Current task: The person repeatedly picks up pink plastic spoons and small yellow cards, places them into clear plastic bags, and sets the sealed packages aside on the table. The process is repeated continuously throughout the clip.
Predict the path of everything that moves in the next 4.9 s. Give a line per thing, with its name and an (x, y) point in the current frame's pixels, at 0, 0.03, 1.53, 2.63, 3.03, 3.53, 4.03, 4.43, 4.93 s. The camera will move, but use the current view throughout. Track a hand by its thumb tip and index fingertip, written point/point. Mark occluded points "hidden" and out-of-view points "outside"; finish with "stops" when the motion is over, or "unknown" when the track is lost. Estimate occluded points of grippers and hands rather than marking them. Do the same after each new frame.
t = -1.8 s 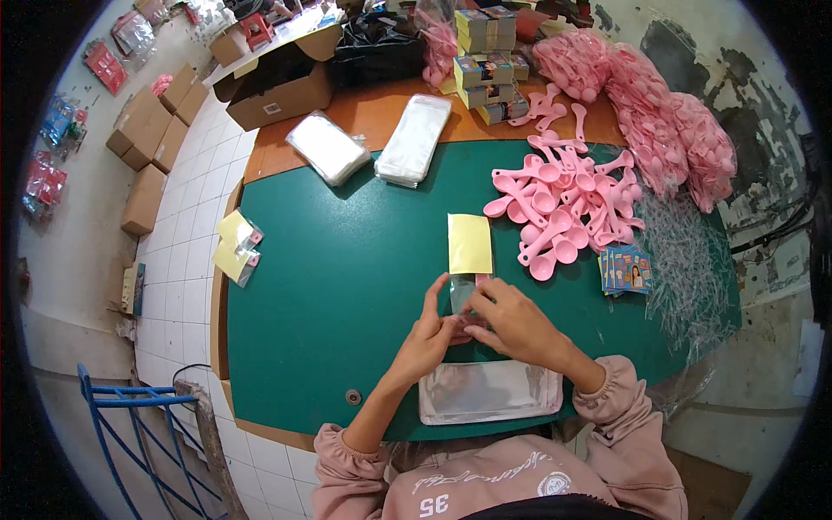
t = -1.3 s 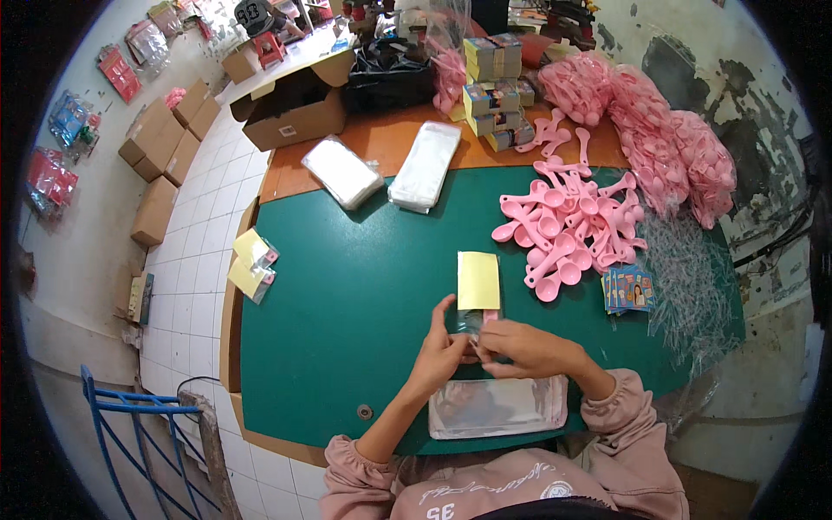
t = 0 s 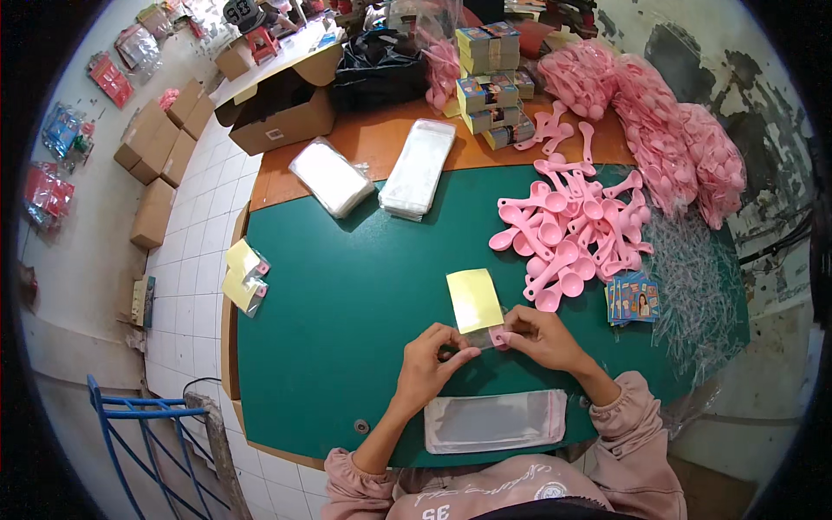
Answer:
clear packet with pink spoon and yellow card: (477, 308) (476, 309) (210, 283) hidden hidden hidden hidden hidden hidden
pink plastic spoon: hidden hidden hidden (576, 307) (559, 379) (552, 328) (511, 346) (469, 378) (467, 368)
clear plastic bag: hidden hidden hidden (493, 411) (490, 413) (473, 370) (484, 364) (480, 356) (483, 346)
picture card with yellow back: hidden hidden hidden hidden hidden hidden hidden (634, 310) (647, 293)
left hand: (473, 351)/(463, 343) (473, 352)/(462, 344) (233, 280)/(227, 277) (517, 388)/(515, 378) (514, 388)/(510, 376) (489, 354)/(484, 334) (493, 352)/(499, 341) (489, 331)/(505, 339) (481, 313)/(500, 318)
right hand: (503, 341)/(504, 334) (502, 339)/(503, 334) (535, 295)/(528, 281) (603, 302)/(597, 290) (580, 358)/(576, 353) (582, 319)/(583, 310) (536, 321)/(538, 299) (570, 353)/(547, 321) (668, 283)/(676, 277)

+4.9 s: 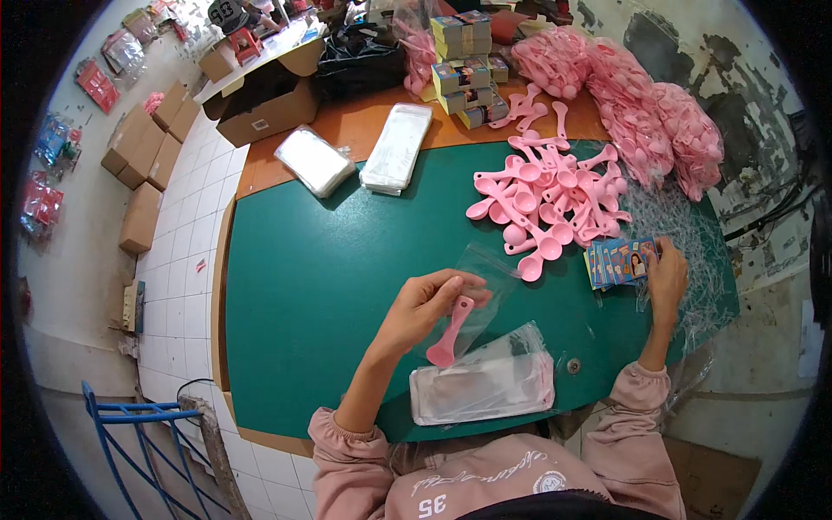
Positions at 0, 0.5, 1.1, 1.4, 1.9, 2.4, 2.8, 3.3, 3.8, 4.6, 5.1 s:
pink plastic spoon: (451, 333) (454, 337) (470, 312) (475, 278) (463, 269) (461, 280) (459, 290) (466, 288) (471, 291) (269, 241) hidden
clear plastic bag: (465, 309) (471, 322) (474, 299) (475, 272) (444, 255) (441, 268) (441, 275) (446, 263) (442, 260) (241, 243) (241, 243)
picture card with yellow back: (630, 260) (529, 288) (466, 295) (467, 265) (444, 236) (441, 253) (439, 254) (442, 251) (440, 254) (236, 246) (236, 246)
clear plastic bag: hidden hidden hidden hidden hidden hidden hidden hidden hidden (502, 357) (484, 344)
left hand: (461, 275)/(482, 282) (478, 291)/(488, 293) (440, 321)/(436, 266) (436, 303)/(415, 261) (439, 312)/(422, 274) (434, 308)/(419, 268) (430, 304)/(441, 283) (432, 309)/(445, 297) (442, 307)/(434, 302) (460, 331)/(449, 313) (479, 327)/(473, 321)
right hand: (651, 249)/(659, 243) (555, 274)/(553, 258) (501, 295)/(503, 285) (493, 280)/(494, 264) (453, 319)/(452, 302) (448, 331)/(452, 321) (582, 231)/(577, 216) (481, 308)/(480, 292) (478, 286)/(484, 283) (556, 234)/(553, 213) (534, 244)/(533, 230)

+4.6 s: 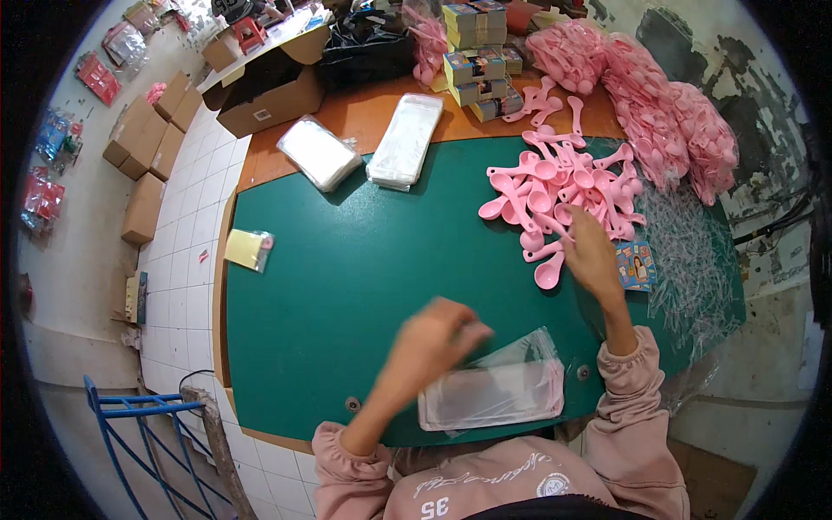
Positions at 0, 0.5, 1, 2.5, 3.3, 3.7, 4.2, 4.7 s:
pink plastic spoon: hidden (533, 265) (509, 271) (496, 296) (486, 312) (456, 347) (448, 342) (454, 343)
clear plastic bag: (507, 364) (490, 350) (443, 340) (471, 339) (479, 335) (474, 322) (467, 311) (474, 323)
picture card with yellow back: hidden hidden hidden (631, 267) (631, 267) (631, 267) (639, 260) (527, 290)
left hand: (465, 336)/(454, 318) (484, 332)/(478, 325) (465, 312)/(454, 294) (476, 314)/(479, 298) (479, 315)/(496, 310) (467, 294)/(492, 300) (464, 293)/(480, 291) (476, 300)/(488, 299)
right hand: (564, 236)/(562, 214) (544, 250)/(544, 234) (540, 255)/(544, 239) (516, 270)/(507, 254) (503, 291)/(506, 265) (535, 336)/(501, 299) (657, 257)/(662, 247) (566, 278)/(562, 266)

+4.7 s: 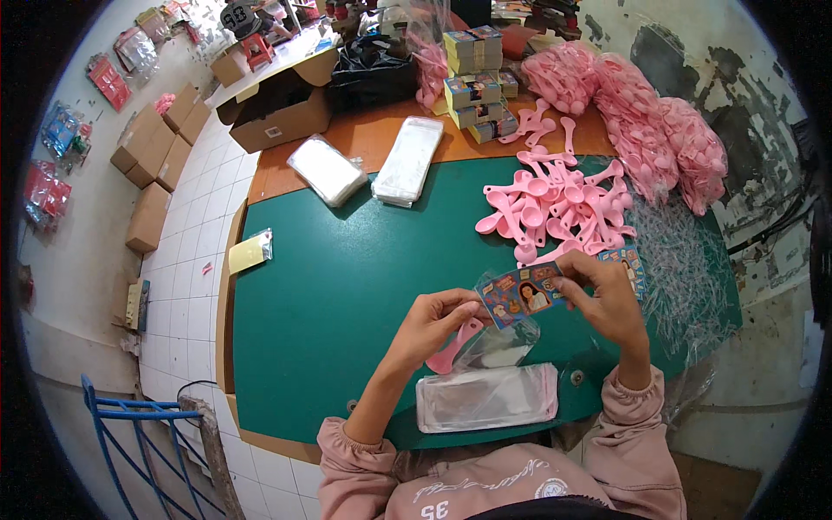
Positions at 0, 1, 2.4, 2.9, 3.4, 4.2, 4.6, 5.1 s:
pink plastic spoon: (455, 346) (484, 335) (465, 310) (463, 306) (473, 310) (470, 316) (441, 312) (259, 248)
clear plastic bag: (473, 325) (487, 326) (449, 295) (445, 292) (450, 289) (443, 295) (415, 291) (243, 249)
picture card with yellow back: (523, 294) (479, 319) (446, 279) (439, 275) (446, 281) (440, 289) (409, 284) (239, 244)
left hand: (476, 305)/(487, 305) (457, 346)/(461, 299) (439, 328)/(433, 301) (434, 325)/(450, 322) (440, 329)/(436, 320) (438, 328)/(426, 318) (406, 322)/(398, 296) (243, 257)/(242, 252)
right hand: (558, 283)/(555, 272) (518, 312)/(514, 302) (475, 363)/(476, 349) (495, 323)/(492, 292) (476, 323)/(480, 311) (474, 308)/(481, 307) (478, 300)/(474, 282) (517, 239)/(521, 221)

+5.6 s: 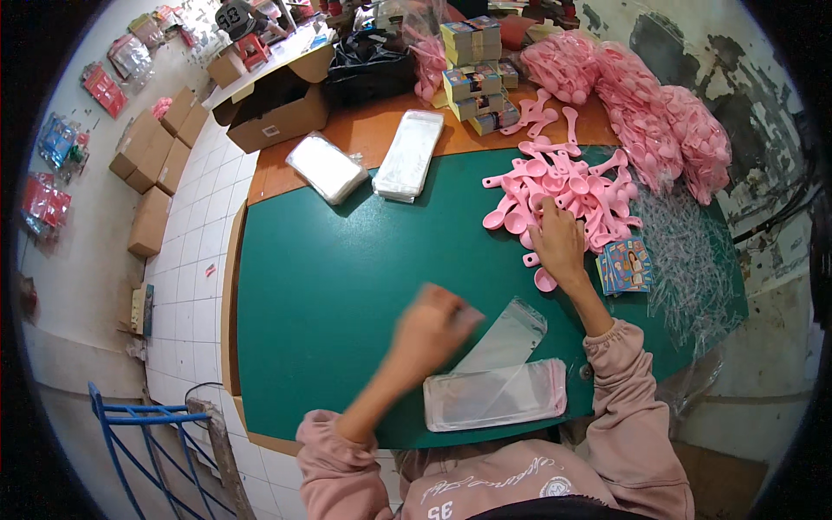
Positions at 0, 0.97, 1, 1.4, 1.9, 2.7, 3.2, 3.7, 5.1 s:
pink plastic spoon: hidden (525, 276) (524, 275) (519, 271) (508, 292) (499, 310) (466, 343) (458, 344) (456, 341)
picture card with yellow back: (627, 265) (627, 265) (627, 265) (627, 265) (627, 265) (627, 265) (629, 263) (561, 246) (509, 297)
left hand: (457, 310)/(447, 294) (475, 303)/(469, 297) (475, 302)/(469, 294) (486, 314)/(488, 296) (491, 323)/(494, 306) (481, 310)/(496, 321) (471, 288)/(489, 294) (483, 296)/(489, 302) (479, 304)/(484, 297)
right hand: (537, 228)/(545, 209) (551, 259)/(551, 249) (555, 254)/(554, 243) (555, 246)/(554, 233) (534, 260)/(532, 249) (520, 274)/(529, 272) (639, 248)/(647, 241) (592, 244)/(595, 234) (533, 283)/(532, 268)

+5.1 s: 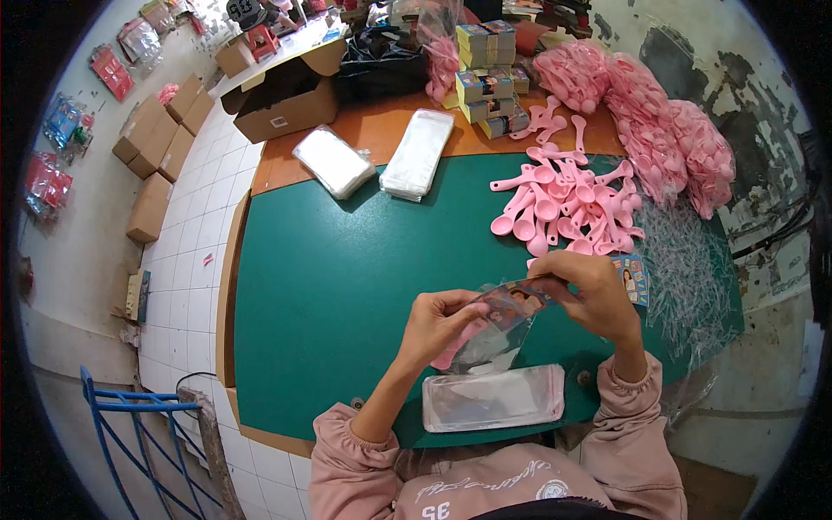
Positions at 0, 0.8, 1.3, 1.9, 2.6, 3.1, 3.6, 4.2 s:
pink plastic spoon: (458, 342) (492, 295) (480, 292) (468, 288) (478, 279) (478, 295) (478, 295) hidden
clear plastic bag: (477, 325) (499, 286) (456, 262) (453, 271) (460, 261) (459, 269) (456, 270) hidden
picture card with yellow back: (515, 300) (484, 277) (453, 243) (450, 256) (455, 245) (455, 259) (454, 259) hidden
left hand: (482, 307)/(487, 300) (445, 299)/(433, 265) (445, 308)/(433, 275) (439, 299)/(439, 274) (442, 299)/(452, 289) (449, 305)/(442, 301) (439, 300)/(437, 281) (249, 271)/(245, 269)
right hand: (538, 288)/(538, 274) (517, 279)/(517, 266) (466, 323)/(465, 307) (490, 324)/(490, 311) (485, 298)/(487, 282) (480, 292)/(485, 290) (486, 288)/(483, 279) (541, 266)/(530, 253)

